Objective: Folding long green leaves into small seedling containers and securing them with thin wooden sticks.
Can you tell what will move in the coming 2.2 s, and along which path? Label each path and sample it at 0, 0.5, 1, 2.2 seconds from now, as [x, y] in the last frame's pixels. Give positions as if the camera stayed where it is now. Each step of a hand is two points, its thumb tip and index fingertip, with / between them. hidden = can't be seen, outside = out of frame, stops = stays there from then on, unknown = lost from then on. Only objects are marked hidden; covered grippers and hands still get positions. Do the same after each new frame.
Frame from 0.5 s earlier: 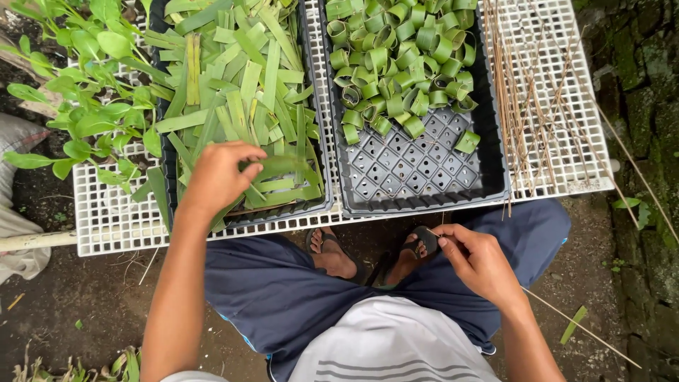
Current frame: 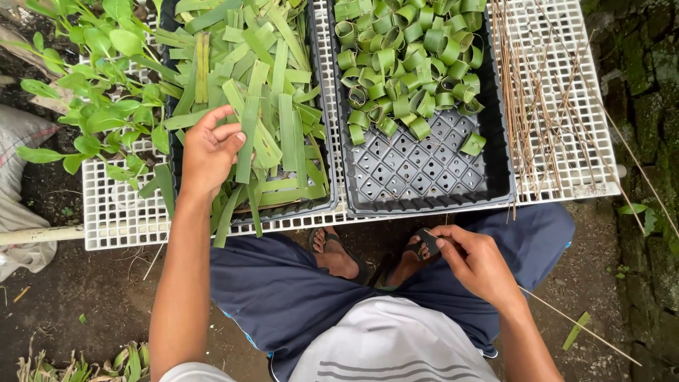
thin wooden stick: [539, 300] [536, 298] [537, 310] [436, 227]
green leaf strip: [247, 139] [226, 118] hidden hidden
left hand: [239, 137]/[229, 109] [219, 148]/[189, 96] [282, 113]/[284, 112] [266, 109]/[259, 105]

